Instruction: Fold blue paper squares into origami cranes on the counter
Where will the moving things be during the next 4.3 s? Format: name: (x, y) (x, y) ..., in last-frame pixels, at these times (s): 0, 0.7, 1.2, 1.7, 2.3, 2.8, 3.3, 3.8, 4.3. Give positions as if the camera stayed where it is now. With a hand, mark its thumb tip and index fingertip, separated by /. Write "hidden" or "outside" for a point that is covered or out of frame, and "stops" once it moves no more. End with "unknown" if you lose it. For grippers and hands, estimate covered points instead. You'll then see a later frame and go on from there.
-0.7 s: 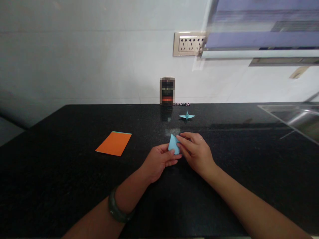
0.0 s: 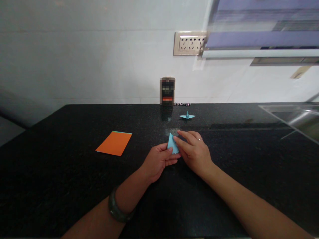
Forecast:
partly folded light blue origami paper: (172, 144) (171, 144) (173, 148) (177, 144) (174, 146) (178, 152) (173, 149) stops
left hand: (176, 148)/(179, 146) (177, 151)/(176, 146) (178, 154)/(176, 145) (174, 144)/(177, 147) (171, 142)/(177, 146) (178, 149)/(180, 150) (173, 144)/(177, 147) stops
right hand: (180, 145)/(173, 138) (181, 147)/(179, 148) (178, 157)/(171, 153) (178, 150)/(172, 148) (175, 160)/(170, 155) (179, 144)/(184, 144) (178, 146)/(178, 148) (176, 145)/(178, 148) (175, 147)/(176, 151)

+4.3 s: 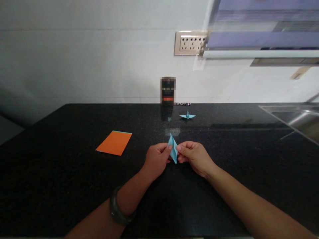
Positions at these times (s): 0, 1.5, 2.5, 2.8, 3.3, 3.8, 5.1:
partly folded light blue origami paper: (173, 149) (180, 161) (169, 146) (171, 149) (177, 147) (175, 145) (169, 145)
left hand: (173, 146)/(177, 149) (181, 155)/(180, 164) (168, 146)/(168, 148) (170, 148)/(170, 144) (174, 146)/(176, 147) (172, 144)/(174, 144) (170, 143)/(166, 144)
right hand: (176, 147)/(177, 151) (177, 149)/(179, 153) (175, 152)/(172, 152) (178, 150)/(173, 148) (181, 144)/(180, 145) (186, 142)/(179, 140) (175, 147)/(177, 154)

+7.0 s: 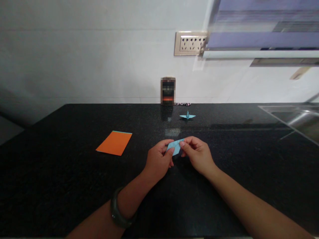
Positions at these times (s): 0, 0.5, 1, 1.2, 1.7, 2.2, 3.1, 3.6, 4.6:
partly folded light blue origami paper: (175, 147) (174, 147) (173, 148) (172, 147) (172, 148) (172, 146) (174, 153) (170, 153) (166, 147)
left hand: (174, 148)/(174, 142) (174, 149)/(174, 141) (173, 149)/(174, 142) (173, 148)/(172, 142) (174, 149)/(173, 144) (172, 147)/(170, 142) (175, 151)/(168, 134) (173, 144)/(178, 144) (161, 136)/(169, 137)
right hand: (181, 142)/(181, 146) (182, 145)/(181, 139) (182, 143)/(180, 144) (180, 143)/(178, 141) (177, 143)/(176, 147) (187, 135)/(182, 144) (175, 154)/(174, 153) (170, 153)/(175, 157) (167, 156)/(170, 168)

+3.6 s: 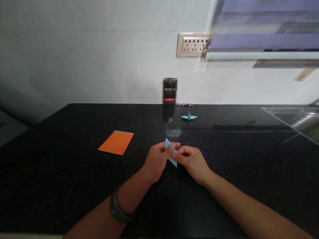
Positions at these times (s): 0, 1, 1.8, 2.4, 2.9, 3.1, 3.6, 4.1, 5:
partly folded light blue origami paper: (171, 153) (167, 148) (170, 143) (176, 151) (180, 153) (179, 151) (178, 158) (175, 148) (171, 149)
left hand: (175, 145)/(179, 145) (162, 136)/(171, 138) (170, 140)/(174, 138) (180, 157)/(178, 140) (178, 156)/(175, 168) (177, 152)/(172, 164) (175, 154)/(171, 164) (172, 146)/(172, 149) (174, 147)/(173, 150)
right hand: (171, 154)/(176, 158) (169, 157)/(171, 169) (170, 154)/(170, 163) (178, 153)/(178, 153) (177, 154)/(177, 155) (179, 151)/(180, 156) (177, 152)/(177, 156) (179, 147)/(182, 153) (176, 155)/(172, 157)

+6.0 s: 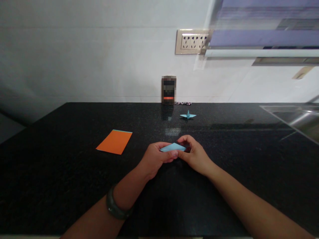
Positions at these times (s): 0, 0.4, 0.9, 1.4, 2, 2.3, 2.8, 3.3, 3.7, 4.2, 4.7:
left hand: (179, 151)/(176, 147) (177, 149)/(175, 146) (176, 150)/(172, 143) (176, 149)/(170, 140) (173, 144)/(171, 145) (174, 145)/(174, 145) (174, 148)/(173, 152) (175, 148)/(175, 154) (177, 151)/(176, 156) (181, 157)/(180, 153) (177, 151)/(173, 141)
right hand: (176, 151)/(178, 143) (177, 151)/(177, 142) (177, 150)/(179, 143) (176, 152)/(177, 148) (175, 149)/(177, 152) (176, 147)/(178, 152) (177, 156)/(172, 154) (177, 156)/(172, 156) (175, 154)/(175, 156) (176, 152)/(175, 142) (176, 149)/(179, 145)

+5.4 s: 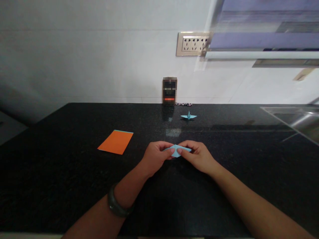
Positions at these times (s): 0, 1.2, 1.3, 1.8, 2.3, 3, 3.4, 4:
right hand: (179, 150)/(177, 152) (179, 151)/(177, 151) (179, 151)/(177, 151) (177, 150)/(177, 153) (176, 150)/(177, 155) (178, 154)/(173, 155) (176, 152)/(175, 154) (177, 151)/(181, 138)

